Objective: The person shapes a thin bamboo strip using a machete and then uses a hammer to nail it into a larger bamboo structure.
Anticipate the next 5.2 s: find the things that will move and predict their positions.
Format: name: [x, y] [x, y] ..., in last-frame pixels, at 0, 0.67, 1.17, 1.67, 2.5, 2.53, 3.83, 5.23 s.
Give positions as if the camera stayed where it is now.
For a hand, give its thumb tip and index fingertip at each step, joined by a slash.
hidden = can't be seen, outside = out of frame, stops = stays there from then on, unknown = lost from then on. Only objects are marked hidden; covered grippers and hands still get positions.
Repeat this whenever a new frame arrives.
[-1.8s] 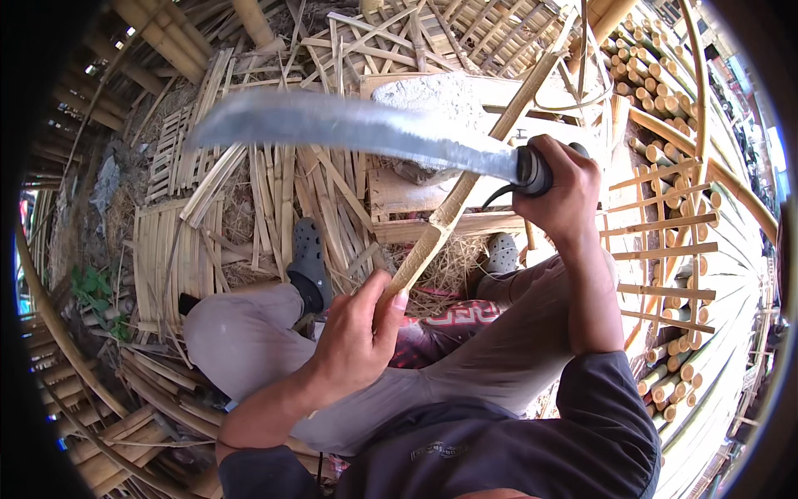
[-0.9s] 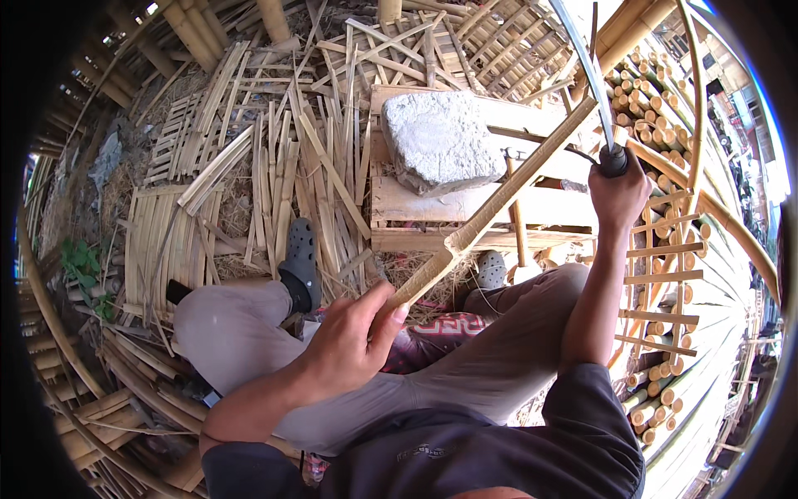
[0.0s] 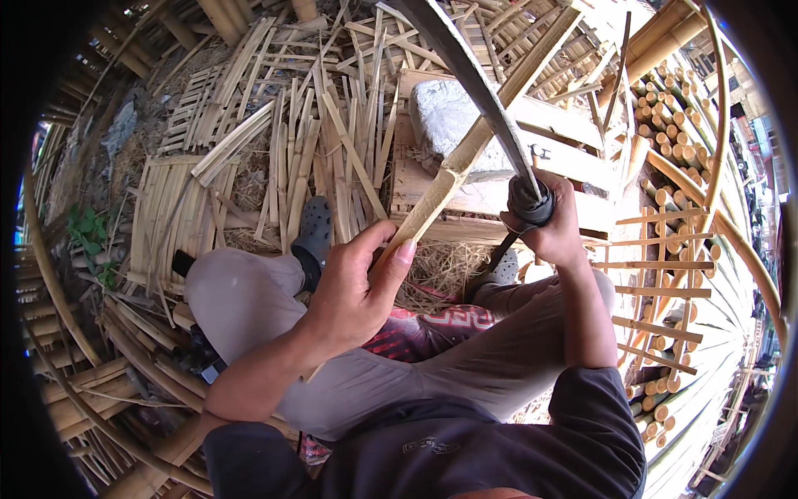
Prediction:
machete with black handle: [480, 87] [389, 130] [520, 105] [617, 106] [628, 123] [627, 123] [626, 131] [619, 139]
thin bamboo strip with a node: [454, 168] [449, 149] [453, 173] [491, 207] [508, 221] [506, 221] [517, 215] [517, 213]
left hand: [412, 247]/[403, 259] [412, 229]/[416, 256] [421, 242]/[426, 245] [447, 259]/[435, 275] [450, 270]/[439, 249] [453, 272]/[441, 249] [514, 241]/[513, 237] [506, 249]/[503, 242]
right hand: [508, 218]/[516, 204] [469, 283]/[464, 239] [498, 251]/[500, 220] [546, 163]/[541, 161] [553, 162]/[542, 162] [552, 163]/[541, 162] [562, 160]/[544, 158] [561, 160]/[545, 156]

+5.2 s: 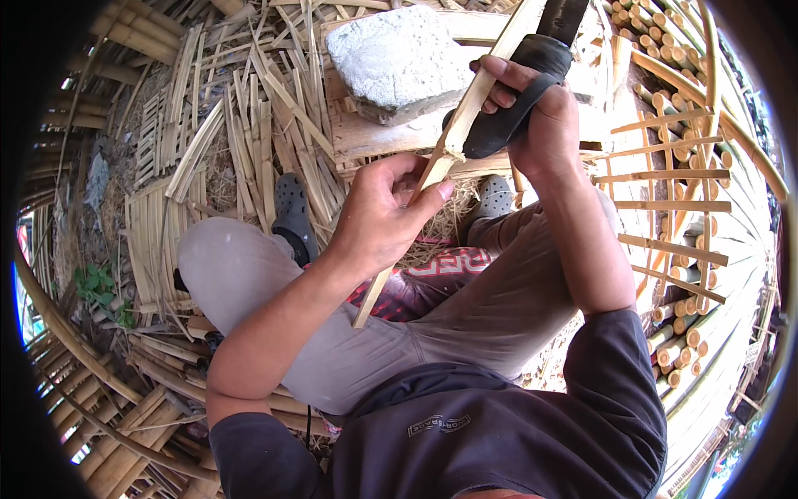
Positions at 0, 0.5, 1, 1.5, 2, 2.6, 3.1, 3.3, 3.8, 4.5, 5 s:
machete with black handle: [564, 17] [565, 23] [552, 27] [559, 31] [559, 33] [560, 29] [538, 19] [511, 10] [476, 18] [469, 21] outside
thin bamboo strip with a node: [454, 140] [457, 134] [444, 131] [442, 123] [442, 120] [446, 116] [432, 125] [423, 135] [415, 153] [416, 154] [386, 167]
left hand: [451, 186]/[451, 178] [437, 187]/[427, 162] [424, 183]/[421, 161] [418, 171]/[418, 156] [419, 167]/[418, 158] [364, 169]/[360, 164] [293, 181]/[274, 198] [280, 189]/[265, 205] [300, 190]/[276, 141] [331, 200]/[320, 154] [354, 49]/[340, 14]
right hand: [491, 61]/[473, 63] [497, 60]/[480, 61] [487, 67]/[477, 63] [499, 66]/[476, 55] [490, 60]/[491, 60] [495, 60]/[480, 54] [469, 62]/[474, 66] [452, 74]/[460, 73] [429, 87]/[435, 82] [424, 96]/[427, 89] [375, 152]/[388, 131]

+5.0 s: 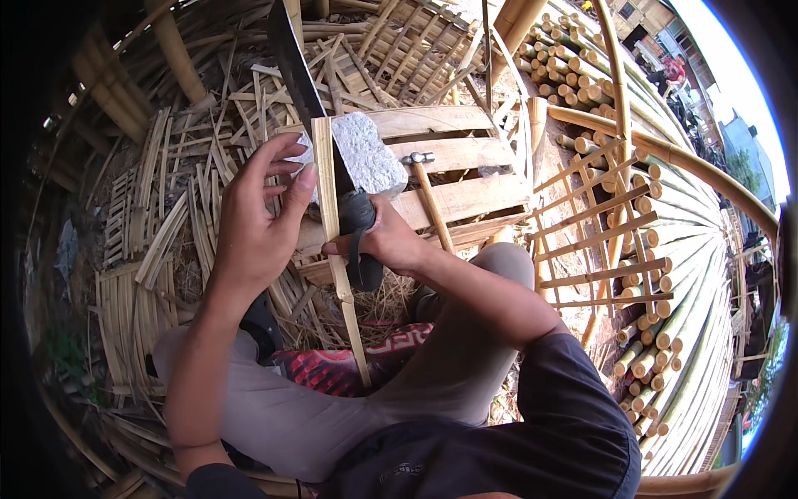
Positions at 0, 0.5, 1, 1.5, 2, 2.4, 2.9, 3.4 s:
machete with black handle: [308, 106] [291, 116] [359, 104] [396, 87] [361, 84] [340, 105] [373, 131] [425, 289]
thin bamboo strip with a node: [337, 262] [331, 271] [213, 216] [181, 183] [174, 159] [183, 169] [141, 328] [132, 223]
left hand: [308, 174]/[296, 141] [312, 168]/[313, 161] [118, 115]/[147, 103] unknown
right hand: [327, 251]/[336, 232] [323, 266]/[339, 251] [346, 208]/[358, 201] [386, 176]/[393, 178] [366, 206]/[386, 197] [359, 213]/[381, 209] [404, 229]/[420, 220] [511, 300]/[507, 285]

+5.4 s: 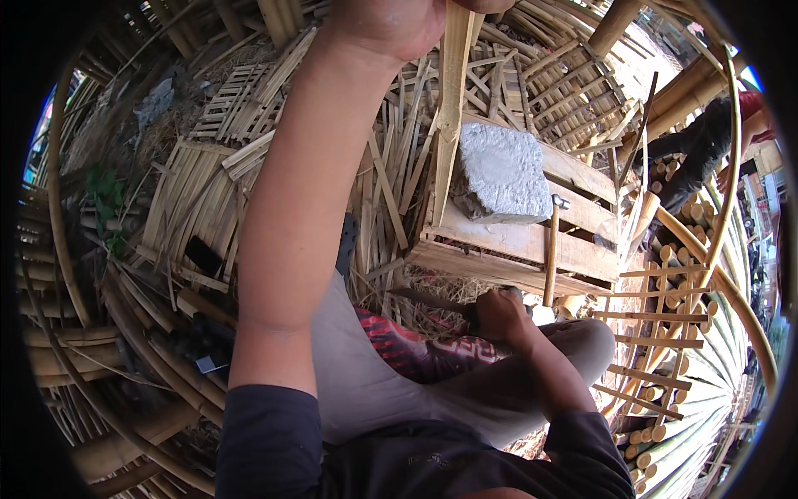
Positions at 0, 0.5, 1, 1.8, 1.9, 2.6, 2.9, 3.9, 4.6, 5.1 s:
machete with black handle: [449, 306] [424, 283] [426, 291] hidden hidden [296, 195] stops
thin bamboo strip with a node: [451, 100] hidden hidden [357, 95] [367, 88] [424, 91] [460, 104] [479, 101] [457, 205] [459, 202]
hammer with wooden handle: [552, 247] [552, 247] [552, 247] [552, 247] [552, 247] [552, 247] [551, 242] [622, 185] [596, 171] [586, 176]
right hand: [480, 324]/[488, 314] [457, 321]/[477, 290] [455, 323]/[468, 296] [307, 240]/[322, 225] [297, 235]/[311, 224] [464, 284]/[469, 282] [541, 247]/[554, 239] [621, 204]/[614, 206] [599, 203]/[601, 193] [594, 205]/[594, 191]

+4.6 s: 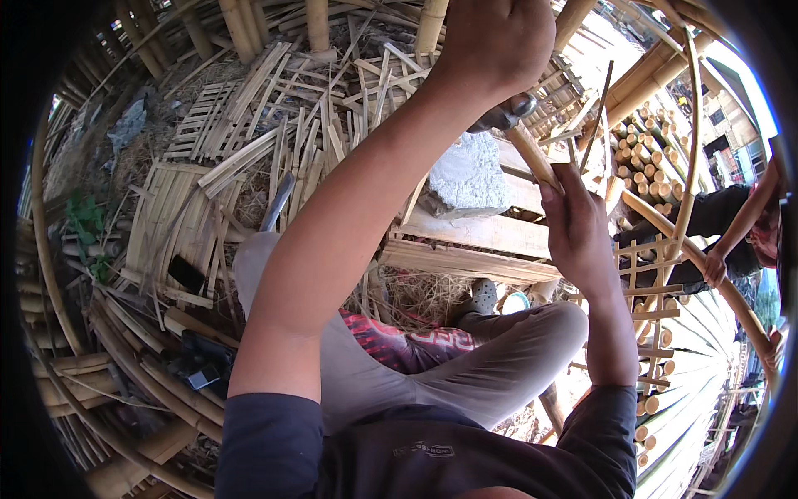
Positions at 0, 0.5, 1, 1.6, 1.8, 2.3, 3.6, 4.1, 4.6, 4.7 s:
thin bamboo strip with a node: [413, 202] [414, 199] [409, 206] [391, 219] [411, 177] [425, 173] [438, 160] [429, 126] [447, 130] [439, 129]
hammer with wooden handle: [537, 162] [529, 168] [529, 172] [536, 159] [554, 162] [578, 174] [574, 177] [525, 205] [481, 261] [497, 242]
left hand: outside/[533, 23] outside/[540, 18] outside/[533, 19] outside/[539, 7] outside/[533, 6] outside/[563, 28] outside/[557, 36] outside outside/[531, 22] outside/[528, 21]
right hand: [544, 190]/[546, 181] [540, 192]/[540, 180] [532, 200]/[535, 179] [541, 189]/[542, 174] [557, 189]/[557, 177] [571, 195]/[569, 194] [559, 204]/[558, 198] [530, 230]/[533, 221] [495, 278]/[497, 267] [508, 267]/[511, 252]

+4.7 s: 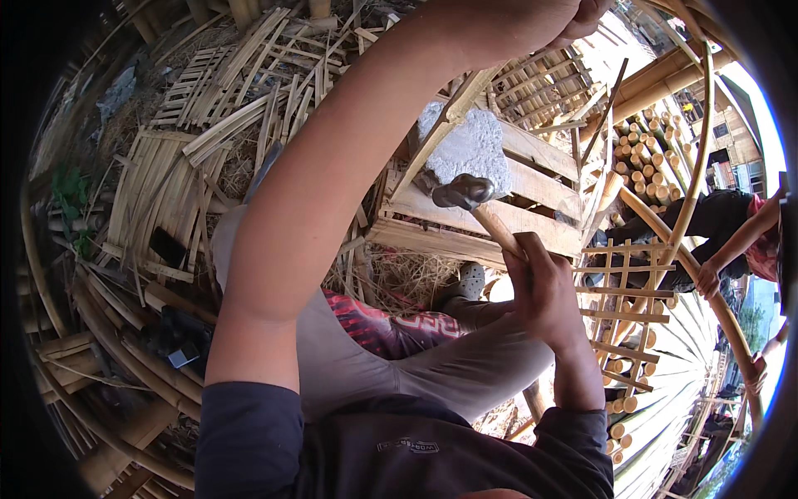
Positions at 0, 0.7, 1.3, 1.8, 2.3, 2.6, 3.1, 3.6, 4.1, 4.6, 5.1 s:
thin bamboo strip with a node: [460, 100] [484, 118] [462, 106] [471, 112] [462, 115] [472, 115] [479, 106] [259, 125] [351, 219] [388, 201] [402, 199]
hammer with wooden handle: [500, 232] [578, 210] [541, 209] [483, 230] [551, 200] [542, 198] [531, 202] [532, 231] stops
right hand: [509, 259]/[514, 244] [559, 229]/[560, 214] [542, 231]/[544, 230] [493, 247]/[499, 239] [549, 211]/[554, 215] [540, 197]/[544, 201] [524, 207]/[532, 203] [514, 170]/[528, 147] [388, 281]/[384, 253] [404, 266]/[395, 268] [409, 267]/[398, 270]

